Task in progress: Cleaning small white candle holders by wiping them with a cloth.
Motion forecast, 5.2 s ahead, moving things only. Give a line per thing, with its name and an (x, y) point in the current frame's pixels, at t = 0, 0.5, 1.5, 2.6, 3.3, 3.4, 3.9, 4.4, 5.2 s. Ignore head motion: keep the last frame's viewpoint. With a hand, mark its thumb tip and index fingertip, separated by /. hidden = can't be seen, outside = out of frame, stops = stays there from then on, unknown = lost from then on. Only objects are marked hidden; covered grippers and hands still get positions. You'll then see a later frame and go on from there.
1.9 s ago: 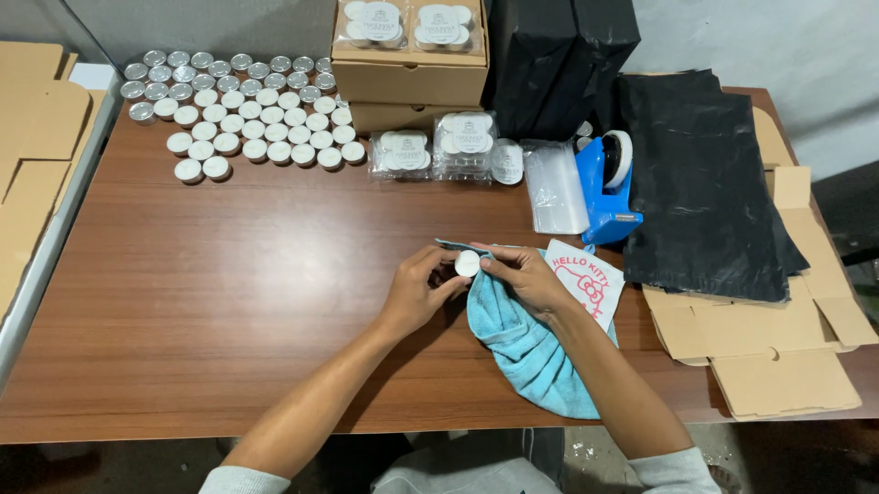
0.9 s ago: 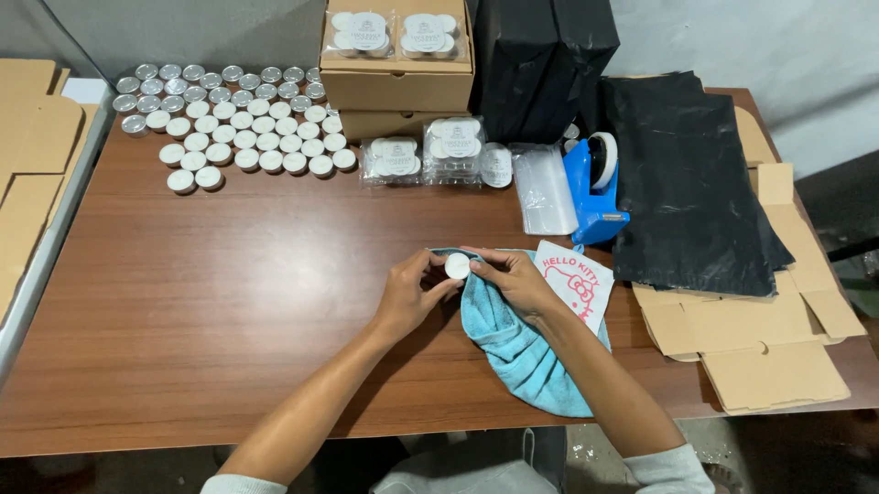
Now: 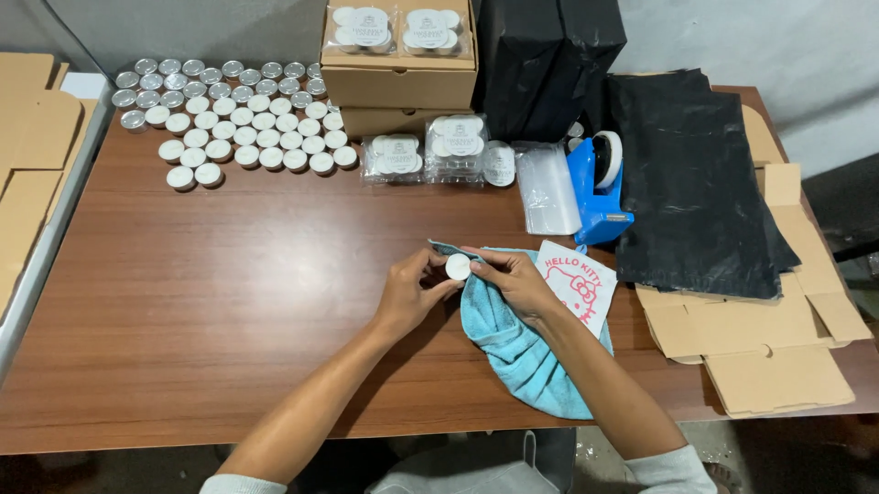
left hand: (461, 284)/(443, 264) (461, 284)/(443, 265) (460, 288)/(441, 270) (460, 277)/(448, 251) (454, 276)/(453, 247) (457, 277)/(455, 249) (455, 278)/(450, 252) (458, 282)/(453, 255) (457, 282)/(455, 257)
right hand: (464, 261)/(461, 243) (464, 260)/(461, 242) (463, 261)/(457, 243) (468, 259)/(460, 236) (466, 281)/(464, 244) stops

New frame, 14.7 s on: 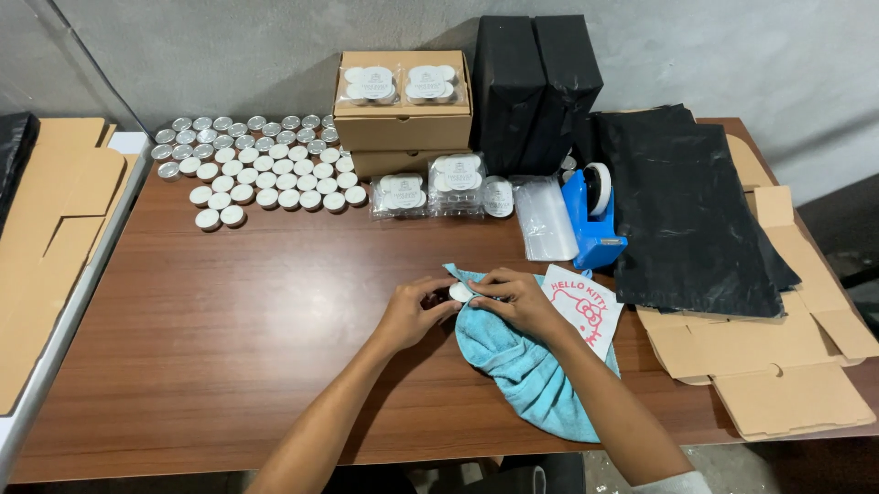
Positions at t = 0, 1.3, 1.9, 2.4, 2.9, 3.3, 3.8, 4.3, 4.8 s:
small white tealight candle: (460, 292) (461, 293) (461, 291) (463, 293) (461, 291) (461, 288) (447, 277) (457, 236) (457, 236)
left hand: (460, 305)/(458, 281) (461, 306)/(458, 282) (459, 305)/(456, 282) (462, 306)/(461, 283) (460, 303)/(455, 283) (462, 303)/(453, 281) (445, 295)/(432, 292) (451, 296)/(443, 284) (381, 257)/(371, 247)
right hand: (469, 302)/(463, 285) (469, 306)/(462, 276) (471, 296)/(466, 279) (470, 299)/(465, 272) (469, 299)/(463, 272) (475, 285)/(471, 272) (485, 320)/(485, 322) (483, 314)/(482, 317) (483, 306)/(471, 304)

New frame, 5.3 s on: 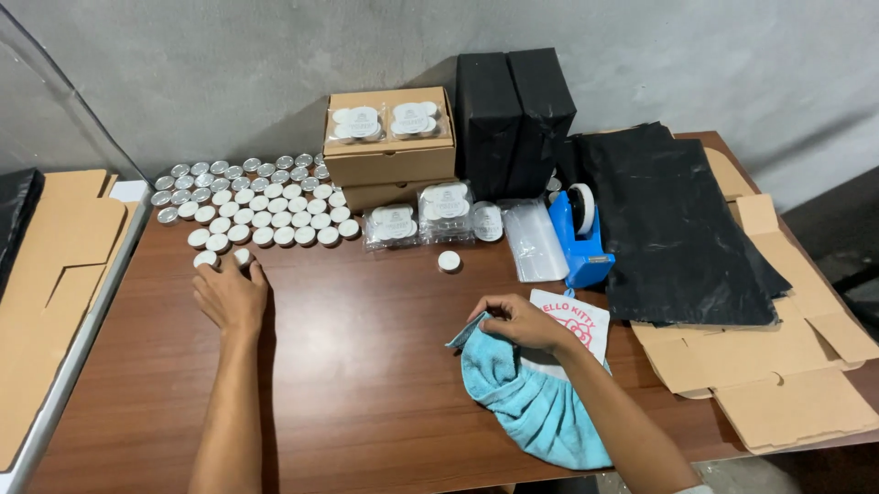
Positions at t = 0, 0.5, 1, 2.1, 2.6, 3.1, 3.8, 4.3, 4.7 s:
small white tealight candle: (240, 258) (311, 274) (454, 310) (454, 318) stops
left hand: (254, 266)/(234, 264) (320, 287)/(299, 271) (455, 325)/(449, 299) (459, 335)/(452, 310) stops
right hand: (478, 325)/(467, 322) (477, 322)/(465, 313) (476, 315)/(469, 291) (464, 334)/(453, 302) (466, 327)/(457, 311) (463, 336)/(454, 303) (462, 340)/(453, 306) (464, 330)/(457, 312) (464, 331)/(457, 309)

